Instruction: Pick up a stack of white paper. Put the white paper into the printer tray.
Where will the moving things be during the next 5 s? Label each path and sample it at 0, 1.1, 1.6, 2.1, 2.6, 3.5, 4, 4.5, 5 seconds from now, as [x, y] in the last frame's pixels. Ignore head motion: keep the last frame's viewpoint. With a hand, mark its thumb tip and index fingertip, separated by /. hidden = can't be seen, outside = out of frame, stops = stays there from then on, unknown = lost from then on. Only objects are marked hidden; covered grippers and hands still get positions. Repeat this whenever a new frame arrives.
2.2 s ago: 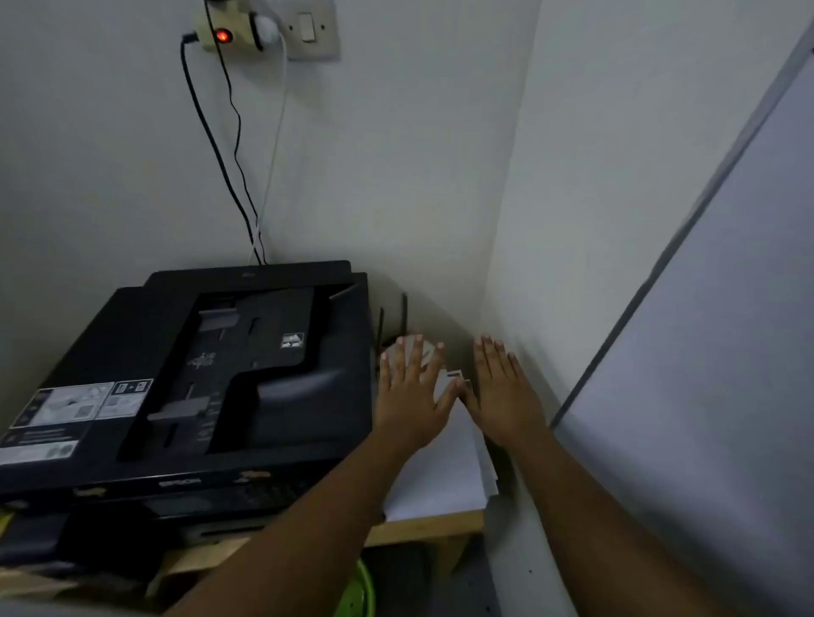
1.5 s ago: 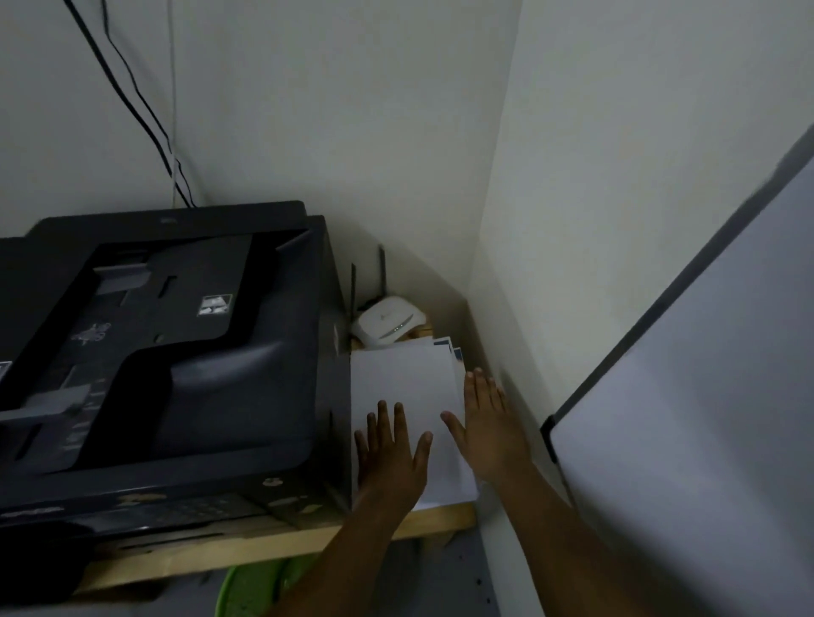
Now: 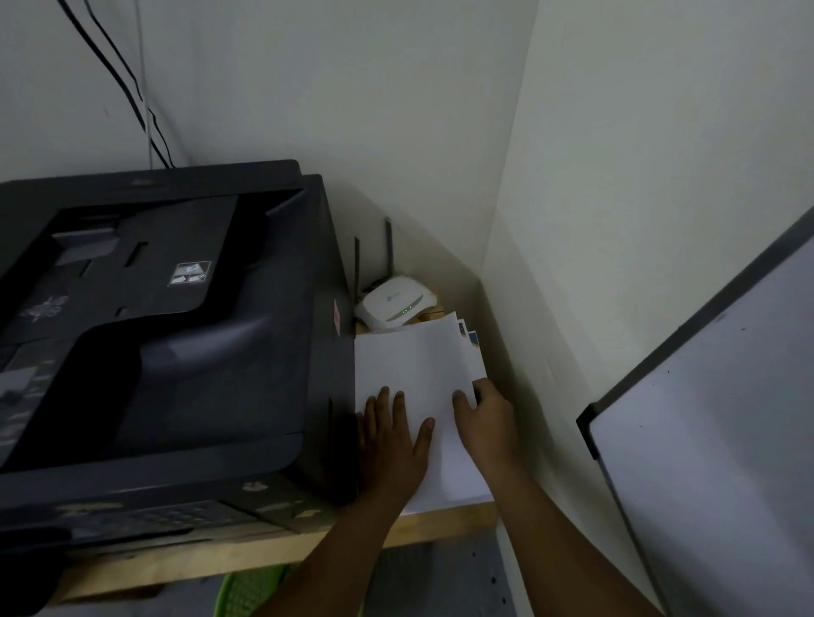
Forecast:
stack of white paper: [420, 405] [416, 409] [416, 405] [414, 402] [435, 333] hidden outside outside outside
left hand: [429, 419]/[398, 390] [418, 411]/[388, 389] [421, 411]/[388, 389] [420, 407]/[387, 389] [442, 332]/[394, 316] outside outside outside outside
right hand: [456, 391]/[464, 388] [459, 390]/[469, 385] [454, 383]/[466, 372] [451, 379]/[458, 370] [496, 302]/[495, 292] outside outside outside outside

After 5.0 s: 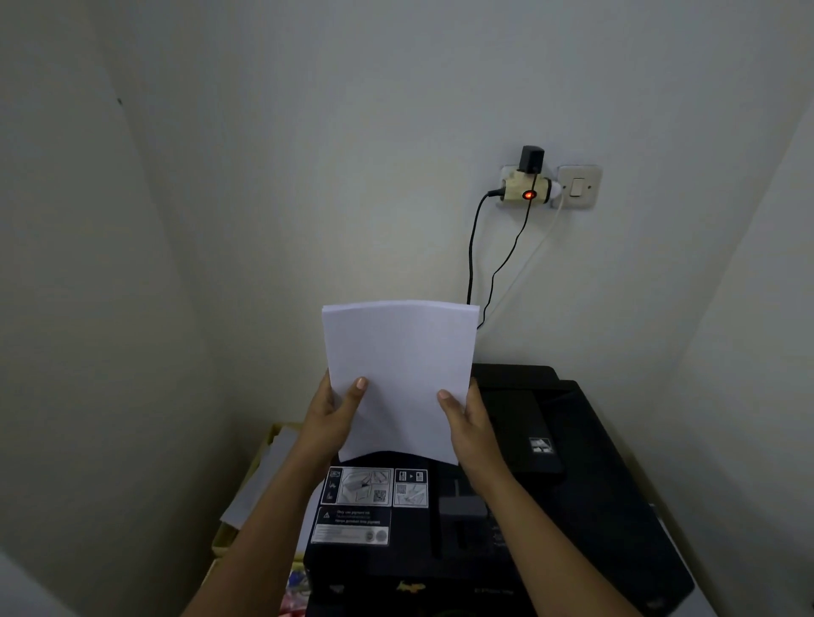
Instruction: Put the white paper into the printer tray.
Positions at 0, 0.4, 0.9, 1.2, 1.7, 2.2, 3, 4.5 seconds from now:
stack of white paper: [399, 382] [401, 383] [428, 377] [464, 405] [560, 497] outside outside outside
left hand: [362, 379]/[353, 360] [367, 388]/[369, 385] [392, 375]/[395, 379] [426, 389]/[428, 394] [519, 467]/[505, 461] outside/[521, 609] outside outside
right hand: [442, 394]/[449, 369] [440, 401]/[447, 376] [469, 392]/[473, 369] [513, 401]/[510, 379] [622, 489]/[619, 464] outside/[641, 599] outside outside

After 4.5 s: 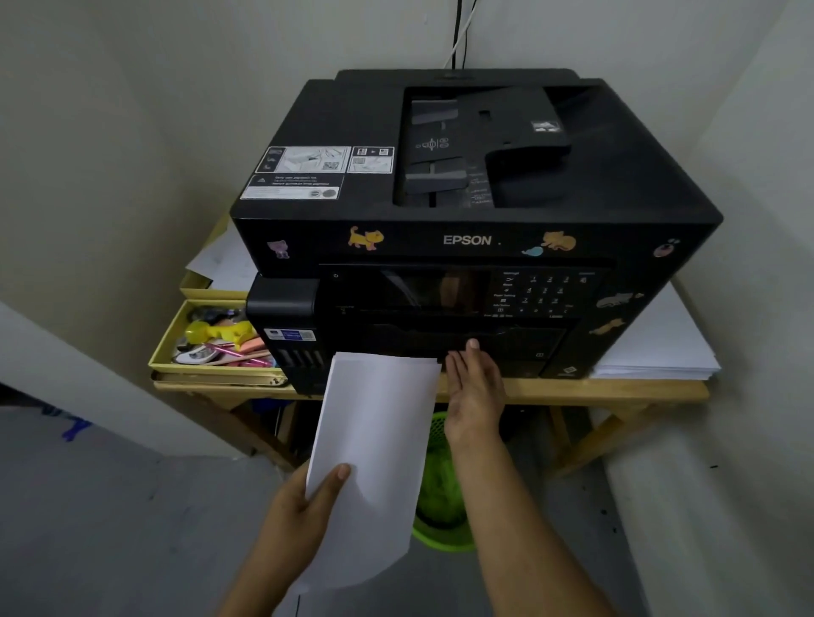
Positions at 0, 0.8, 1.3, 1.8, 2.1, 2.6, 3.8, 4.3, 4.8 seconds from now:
stack of white paper: [369, 466] [349, 471] [344, 478] [309, 465] [297, 470] [307, 475] [332, 483] [344, 481] [403, 474]
black printer paper tray: [448, 346] [444, 350] [443, 350] [445, 353] [441, 375] [441, 378] [453, 423] [460, 428] [556, 412]
left hand: [343, 465]/[343, 459] [321, 468]/[321, 462] [316, 476]/[315, 467] [277, 467]/[283, 461] [265, 471]/[272, 469] [273, 474]/[274, 468] [286, 466]/[293, 445] [305, 464]/[313, 440] [349, 457]/[353, 433]
right hand: [468, 347]/[469, 351] [459, 343]/[456, 350] [460, 343]/[457, 359] [459, 353]/[465, 372] [462, 389]/[464, 406] [478, 396]/[496, 371] [497, 498]/[499, 475] [505, 476]/[496, 454] [484, 452]/[484, 428]

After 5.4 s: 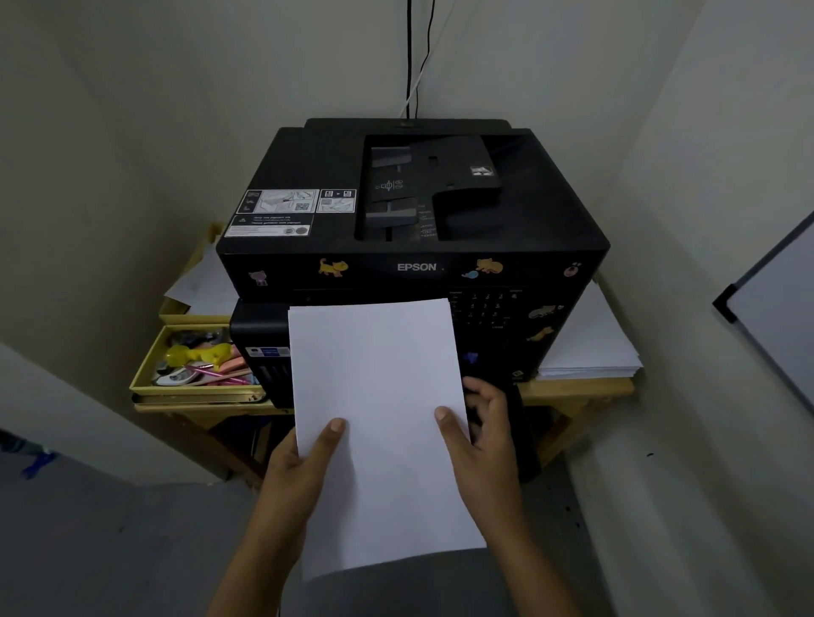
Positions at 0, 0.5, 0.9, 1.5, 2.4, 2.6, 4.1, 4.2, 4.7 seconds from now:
stack of white paper: [384, 433] [372, 450] [371, 451] [373, 453] [373, 452] [377, 451] [393, 450] [405, 447] [434, 477]
stack of white paper: hidden hidden hidden hidden hidden hidden [291, 465] [296, 471] [293, 490]
left hand: [335, 419]/[332, 409] [334, 440]/[329, 426] [332, 437]/[327, 426] [330, 445]/[328, 434] [323, 443]/[329, 432] [301, 436]/[320, 433] [287, 444]/[306, 446] [279, 445]/[299, 453] [252, 457]/[276, 457]
right hand: [441, 413]/[463, 382] [437, 422]/[449, 405] [431, 422]/[444, 407] [422, 421]/[422, 401] [424, 418]/[424, 407] [428, 419]/[426, 406] [446, 423]/[441, 412] [457, 422]/[451, 411] [480, 440]/[477, 427]

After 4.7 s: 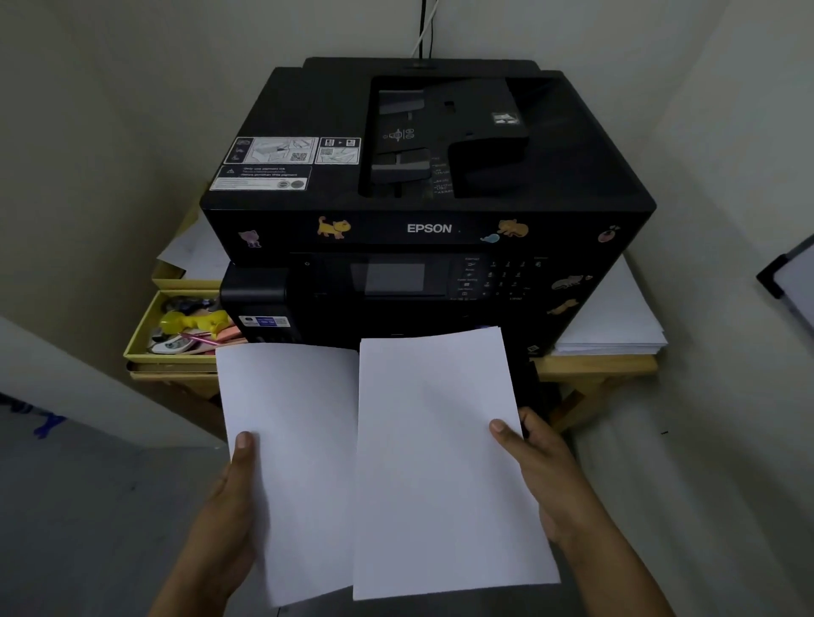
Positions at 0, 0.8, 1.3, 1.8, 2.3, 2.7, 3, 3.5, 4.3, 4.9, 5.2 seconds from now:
stack of white paper: [443, 458] [429, 423] [422, 405] [421, 392] [422, 419] [431, 437] [430, 428] [424, 416] [424, 381] [416, 366] [415, 365]
left hand: [247, 434]/[275, 433] [202, 436]/[237, 440] [207, 440]/[244, 443] [207, 438]/[239, 436] [203, 440]/[237, 443] [207, 435]/[238, 435] [203, 436]/[236, 438] [207, 433]/[240, 436] [209, 434]/[241, 433] [210, 435]/[242, 434] [212, 435]/[246, 439]
right hand: [494, 421]/[490, 407] [483, 392]/[486, 385] [469, 375]/[471, 372] [466, 360]/[465, 356] [477, 390]/[475, 374] [480, 401]/[478, 393] [484, 404]/[483, 384] [473, 406]/[467, 387] [465, 351]/[470, 336] [453, 328]/[459, 338] [459, 339]/[459, 341]

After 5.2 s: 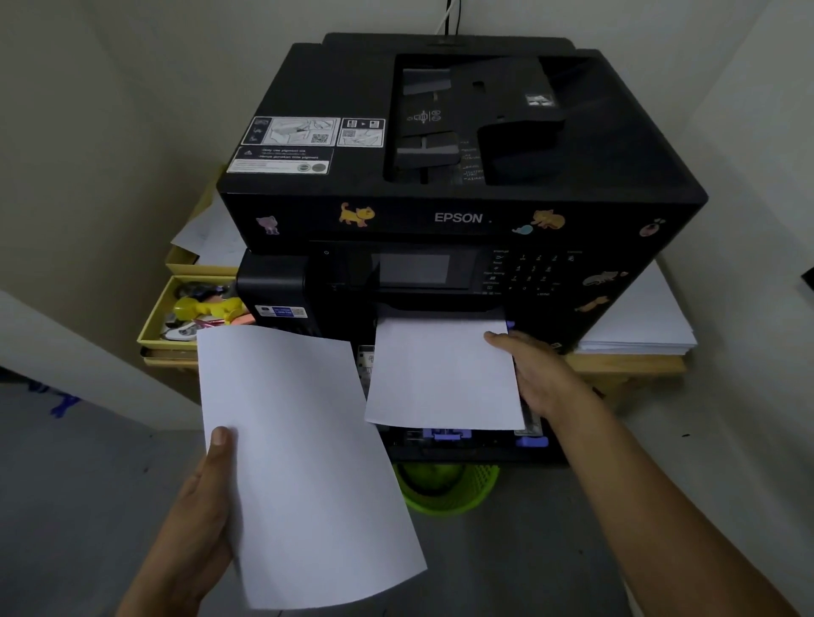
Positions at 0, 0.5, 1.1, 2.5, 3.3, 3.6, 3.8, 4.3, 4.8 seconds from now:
stack of white paper: [303, 463] [301, 462] [302, 457] [314, 459] [407, 443] [372, 467] [383, 476] [395, 470] [408, 458]
black printer paper tray: [443, 405] [443, 405] [443, 405] [443, 405] [443, 405] [475, 404] [442, 399] [441, 399] [442, 406]
left hand: [228, 428]/[262, 432] [224, 427]/[261, 429] [227, 422]/[262, 424] [248, 417]/[272, 448] [366, 443]/[369, 428] [336, 460]/[337, 465] [340, 472]/[342, 484] [349, 461]/[343, 449] [355, 459]/[355, 440]
right hand: [481, 335]/[480, 337] [495, 382]/[494, 376] [498, 370]/[497, 360] [478, 449]/[489, 402] [471, 447]/[470, 434] [481, 472]/[483, 446] [507, 462]/[513, 440] [511, 462]/[511, 436] [523, 456]/[514, 432]

